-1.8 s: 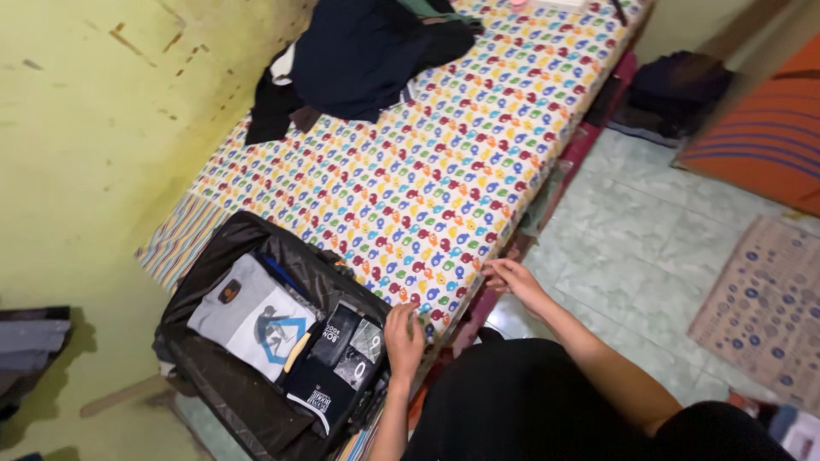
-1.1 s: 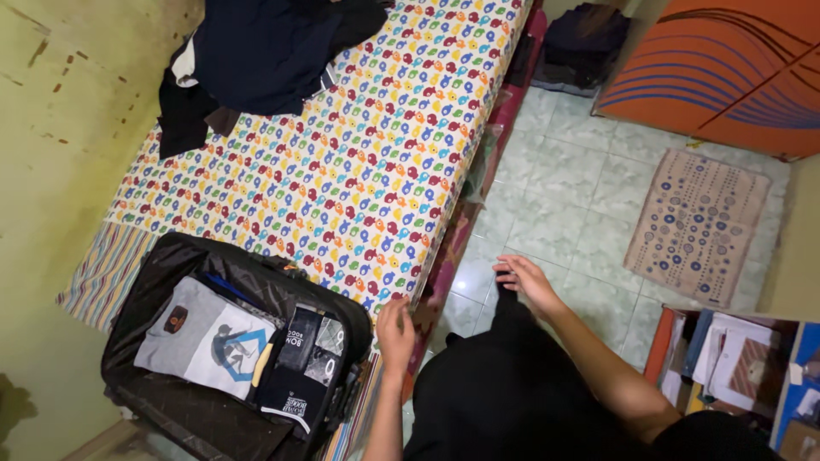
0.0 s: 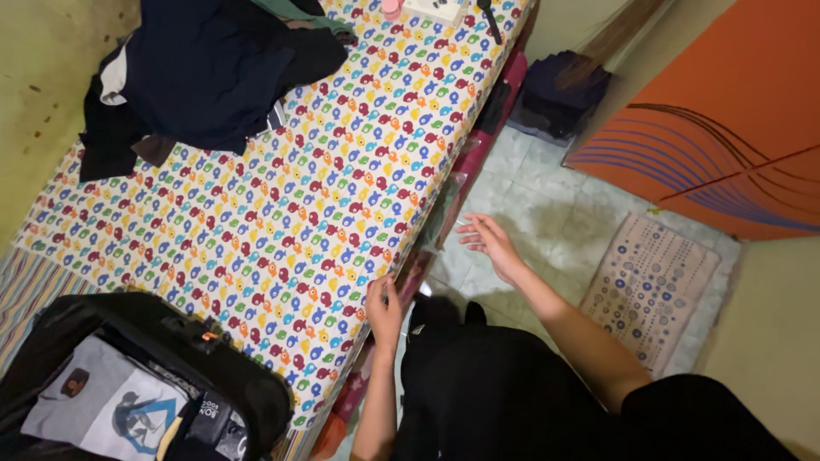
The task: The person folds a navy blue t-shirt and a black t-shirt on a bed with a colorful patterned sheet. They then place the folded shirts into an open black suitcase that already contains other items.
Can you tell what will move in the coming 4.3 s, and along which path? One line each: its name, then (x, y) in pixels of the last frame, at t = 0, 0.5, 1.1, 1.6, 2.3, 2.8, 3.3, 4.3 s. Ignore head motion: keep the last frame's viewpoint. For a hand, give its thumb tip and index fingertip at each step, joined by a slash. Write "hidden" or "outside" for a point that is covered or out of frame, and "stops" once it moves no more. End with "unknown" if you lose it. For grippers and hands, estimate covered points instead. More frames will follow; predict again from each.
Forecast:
navy t-shirt with white sleeves: (199, 77) (199, 77) (199, 77) (199, 77) (199, 77) (199, 77) (199, 77) (218, 99)
left hand: (389, 281)/(390, 276) (361, 232)/(364, 228) (334, 228)/(338, 228) (311, 191)/(314, 190) (280, 159)/(285, 158) (279, 159)/(285, 157) (289, 165)/(296, 164) (289, 165)/(295, 162)
right hand: (477, 221)/(466, 218) (451, 186)/(442, 185) (410, 159)/(403, 163) (361, 118)/(357, 128) (311, 97)/(311, 105) (273, 79)/(278, 96) (268, 82)/(275, 94) (257, 97)/(267, 103)

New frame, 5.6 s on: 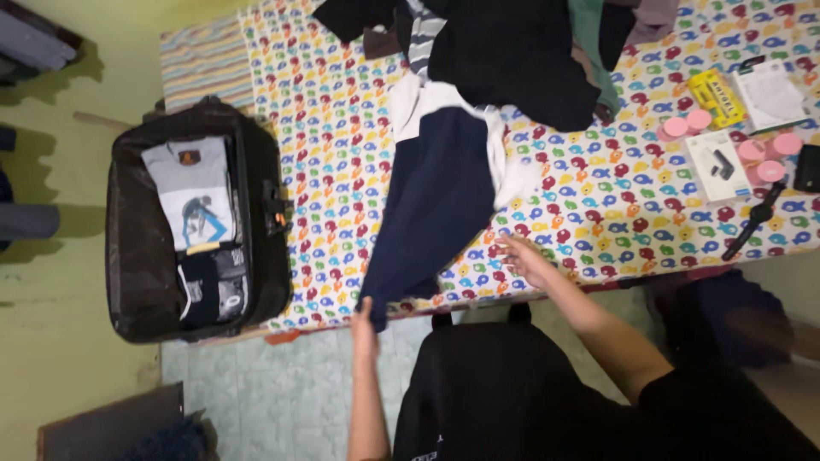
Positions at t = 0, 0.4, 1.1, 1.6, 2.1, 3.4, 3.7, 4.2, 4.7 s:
navy t-shirt with white sleeves: (433, 192) (413, 222) (404, 220) (394, 235) (401, 234) (471, 266) (487, 275) (480, 251) (507, 227)
left hand: (366, 296)/(366, 292) (366, 338)/(366, 335) (392, 306)/(406, 305) (455, 299)/(429, 267) (419, 281)/(421, 272) (320, 320)/(318, 310) (335, 306)/(334, 302) (411, 269)/(403, 263) (418, 234)/(411, 238)
right hand: (503, 237)/(495, 243) (482, 253)/(492, 251) (479, 214)/(473, 217) (455, 272)/(446, 272) (454, 273)/(447, 268) (635, 254)/(628, 253) (629, 274)/(622, 277) (610, 281)/(608, 276) (626, 266)/(626, 259)

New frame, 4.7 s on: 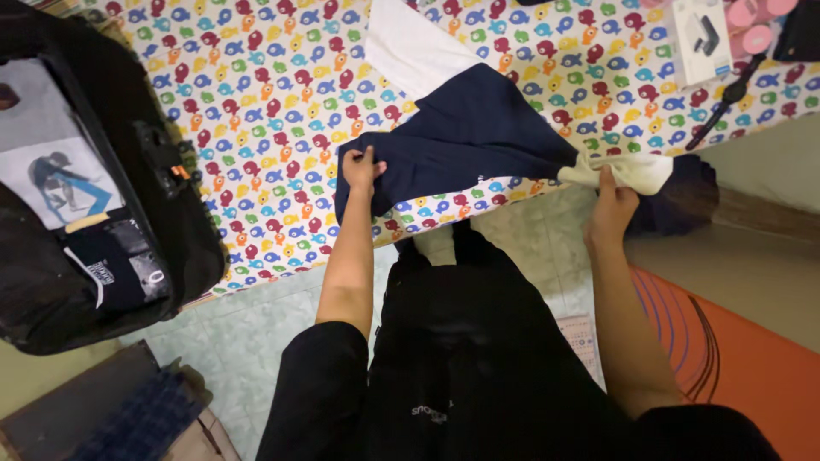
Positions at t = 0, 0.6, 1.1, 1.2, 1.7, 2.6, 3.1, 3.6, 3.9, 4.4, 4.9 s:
navy t-shirt with white sleeves: (474, 131) (466, 154) (458, 161) (459, 161) (462, 161) (452, 162) (380, 130) outside (336, 90) (367, 135) (360, 151)
left hand: (370, 144)/(362, 149) (350, 198)/(354, 206) (360, 215)/(359, 221) (356, 210)/(360, 224) (360, 206)/(363, 211) (308, 222)/(301, 214) (205, 112)/(215, 111) (16, 119)/(10, 93) (246, 209)/(246, 197) (311, 256)/(311, 248) (326, 252)/(324, 255)
right hand: (607, 170)/(606, 162) (584, 169)/(586, 167) (558, 191)/(557, 181) (557, 194)/(556, 183) (562, 191)/(561, 190) (578, 184)/(577, 178) (526, 38)/(507, 33) outside (539, 119)/(520, 111) (521, 193)/(519, 193) (496, 190)/(519, 181)

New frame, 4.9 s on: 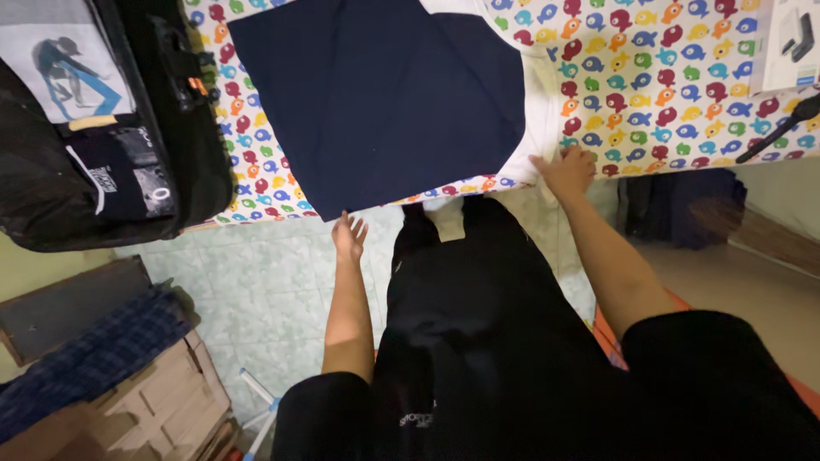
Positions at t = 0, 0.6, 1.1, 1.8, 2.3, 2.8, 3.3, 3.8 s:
navy t-shirt with white sleeves: (391, 96) (385, 92) (399, 86) (400, 37) (391, 50) (385, 8) (397, 34) (392, 49)
left hand: (343, 207)/(340, 209) (344, 199)/(326, 199) (405, 155)/(388, 127) (323, 18)/outside outside (300, 0)/outside (316, 137)/(293, 160) (319, 170)/(321, 176)
right hand: (539, 159)/(568, 152) (577, 164)/(576, 170) (540, 60)/(556, 61) outside outside outside (570, 31)/(576, 44) (530, 120)/(551, 115)

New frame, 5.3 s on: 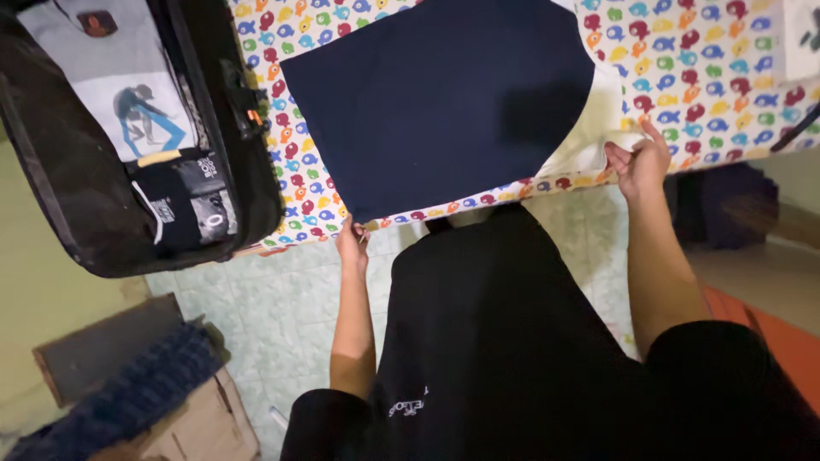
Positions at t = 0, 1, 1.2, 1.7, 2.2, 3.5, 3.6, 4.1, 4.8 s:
navy t-shirt with white sleeves: (448, 109) (466, 102) (471, 105) (467, 93) (470, 133) (491, 125) (496, 123) (491, 125) (492, 130)
left hand: (348, 214)/(354, 225) (355, 190)/(367, 211) (377, 198)/(385, 213) (378, 191)/(380, 192) (375, 227)/(374, 229) (557, 91)/(554, 88) (560, 90)/(558, 86) (573, 152)/(575, 147) (424, 124)/(416, 96)
right hand: (638, 145)/(645, 119) (648, 68)/(669, 46) (639, 114)/(658, 107) (636, 90)/(637, 90) (635, 149)/(646, 150) (613, 65)/(617, 59) (615, 62)/(619, 57) (640, 130)/(637, 127) (553, 43)/(532, 32)

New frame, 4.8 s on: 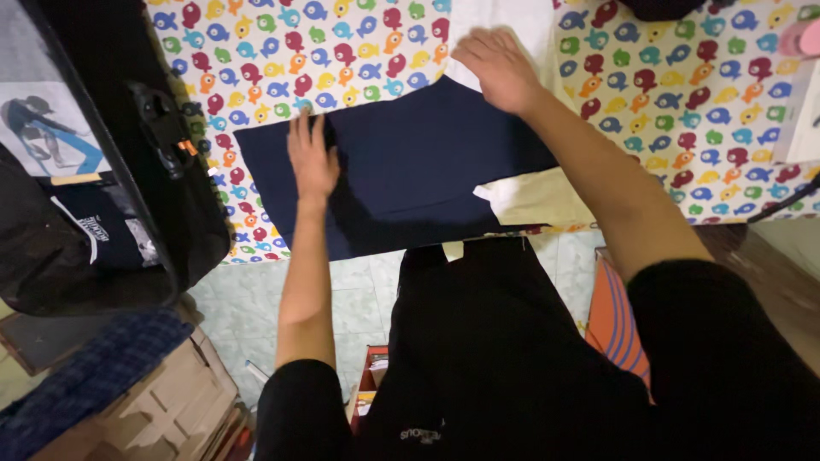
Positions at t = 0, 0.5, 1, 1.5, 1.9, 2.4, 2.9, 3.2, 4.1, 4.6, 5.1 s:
navy t-shirt with white sleeves: (410, 166) (410, 166) (407, 170) (419, 171) (422, 185) (423, 183) (427, 214) (427, 213) (425, 214) (438, 209) (436, 214)
left hand: (334, 149)/(322, 117) (281, 143)/(276, 122) (274, 153)/(268, 111) (269, 172)/(272, 153) (297, 240)/(300, 231) (371, 255)/(371, 244) (525, 247)/(502, 219) (529, 236)/(522, 247) (503, 226)/(493, 215) (376, 262)/(356, 268) (314, 255)/(297, 264)
right hand: (486, 69)/(457, 54) (549, 45)/(546, 29) (579, 129)/(577, 120) (604, 154)/(603, 154) (609, 206)/(606, 203) (595, 231)/(596, 226) (585, 268)/(582, 264) (599, 268)/(591, 262) (569, 243)/(568, 213) (574, 253)/(565, 232) (534, 232)/(532, 203)

